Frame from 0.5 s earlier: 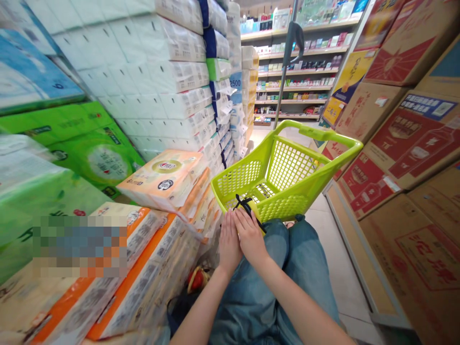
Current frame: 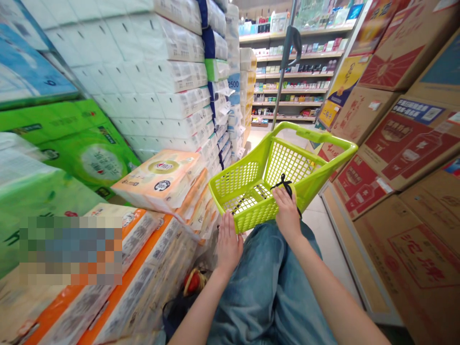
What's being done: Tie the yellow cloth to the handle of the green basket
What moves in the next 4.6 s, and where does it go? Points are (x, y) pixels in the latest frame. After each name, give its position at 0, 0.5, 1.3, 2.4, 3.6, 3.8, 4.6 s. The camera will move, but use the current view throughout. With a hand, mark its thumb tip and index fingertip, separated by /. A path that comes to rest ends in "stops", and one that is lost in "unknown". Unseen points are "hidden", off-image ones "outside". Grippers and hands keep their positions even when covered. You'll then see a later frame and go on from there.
yellow cloth with black ribbon: (286, 191) (245, 210) (246, 209) (245, 210) (253, 207) (284, 193) (254, 204)
right hand: (281, 209)/(269, 190) (244, 229)/(231, 214) (238, 228)/(227, 214) (243, 227)/(230, 213) (255, 224)/(240, 208) (282, 210)/(268, 192) (258, 221)/(241, 207)

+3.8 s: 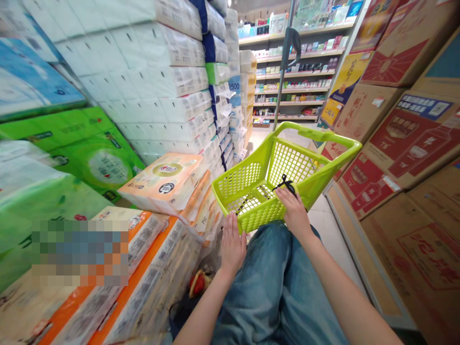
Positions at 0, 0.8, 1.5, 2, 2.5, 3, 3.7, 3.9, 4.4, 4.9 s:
yellow cloth with black ribbon: (287, 193) (258, 204) (248, 213) (296, 189) (249, 213) (279, 201) (295, 193) (258, 209) (296, 191) (249, 213)
right hand: (286, 210)/(272, 192) (262, 222)/(245, 208) (245, 233)/(233, 215) (294, 208)/(280, 188) (252, 232)/(235, 215) (272, 216)/(262, 196) (286, 209)/(275, 189) (253, 225)/(242, 206) (292, 208)/(278, 189) (253, 230)/(237, 214)

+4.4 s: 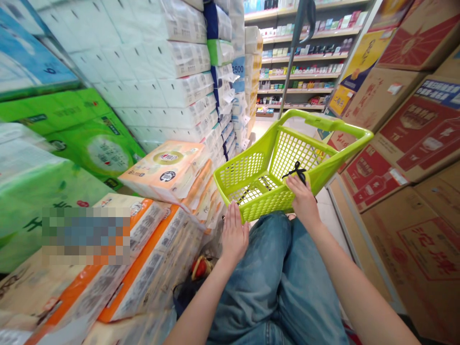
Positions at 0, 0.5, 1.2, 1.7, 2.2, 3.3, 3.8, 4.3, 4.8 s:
yellow cloth with black ribbon: (299, 182) (251, 203) (250, 203) (292, 185) (260, 196) (291, 181) (361, 161) (316, 174) (324, 174)
green shopping basket cart: (284, 168) (284, 167) (284, 167) (283, 167) (284, 167) (294, 168) (291, 167) stops
left hand: (245, 222)/(237, 205) (243, 223)/(237, 205) (242, 223)/(237, 205) (245, 222)/(237, 204) (244, 222)/(236, 205) (262, 200)/(265, 182) (285, 197)/(292, 177) (288, 200)/(292, 178) (289, 199)/(292, 178)
right hand: (294, 199)/(281, 180) (254, 220)/(238, 203) (245, 221)/(233, 204) (287, 202)/(276, 182) (264, 211)/(249, 197) (284, 193)/(271, 181) (352, 174)/(341, 158) (317, 188)/(301, 173) (313, 185)/(304, 169)

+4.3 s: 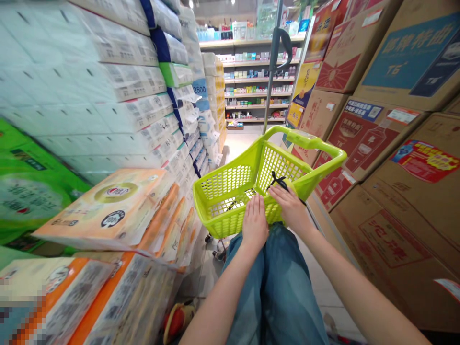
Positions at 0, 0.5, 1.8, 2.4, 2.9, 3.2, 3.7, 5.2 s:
yellow cloth with black ribbon: (282, 189) (289, 188) (291, 188) (300, 182) (322, 170) (284, 190) (321, 171) (278, 189)
right hand: (285, 203)/(269, 189) (282, 200)/(271, 185) (285, 199)/(277, 181) (291, 196)/(281, 180) (315, 186)/(302, 171) (279, 204)/(268, 187) (313, 186)/(302, 171) (275, 201)/(264, 192)

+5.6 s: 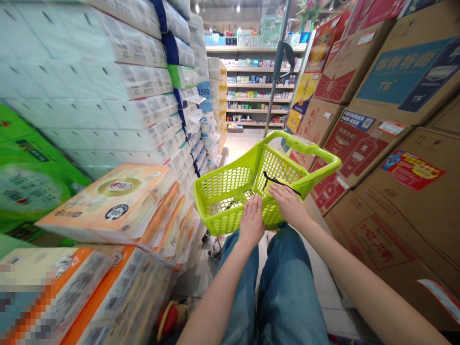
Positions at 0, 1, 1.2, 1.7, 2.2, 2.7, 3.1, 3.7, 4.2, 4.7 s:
yellow cloth with black ribbon: (279, 190) (297, 178) (270, 192) (298, 179) (308, 175) (273, 191) (298, 180) (305, 175) (293, 183) (271, 192)
right hand: (280, 200)/(265, 191) (294, 196)/(284, 178) (270, 208)/(260, 191) (296, 200)/(288, 179) (311, 193)/(302, 176) (283, 206)/(269, 191) (295, 198)/(288, 178) (305, 193)/(297, 176) (300, 198)/(286, 182) (279, 209)/(264, 193)

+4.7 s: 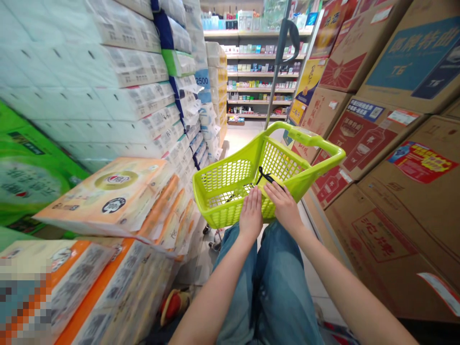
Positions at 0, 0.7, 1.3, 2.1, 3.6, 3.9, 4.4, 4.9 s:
yellow cloth with black ribbon: (270, 185) (275, 185) (271, 185) (286, 177) (270, 183) (270, 183) (302, 171) (271, 186)
right hand: (279, 202)/(263, 186) (285, 200)/(268, 186) (278, 204)/(265, 187) (296, 193)/(280, 179) (273, 203)/(260, 187) (274, 204)/(260, 187) (299, 191)/(290, 173) (283, 201)/(266, 187)

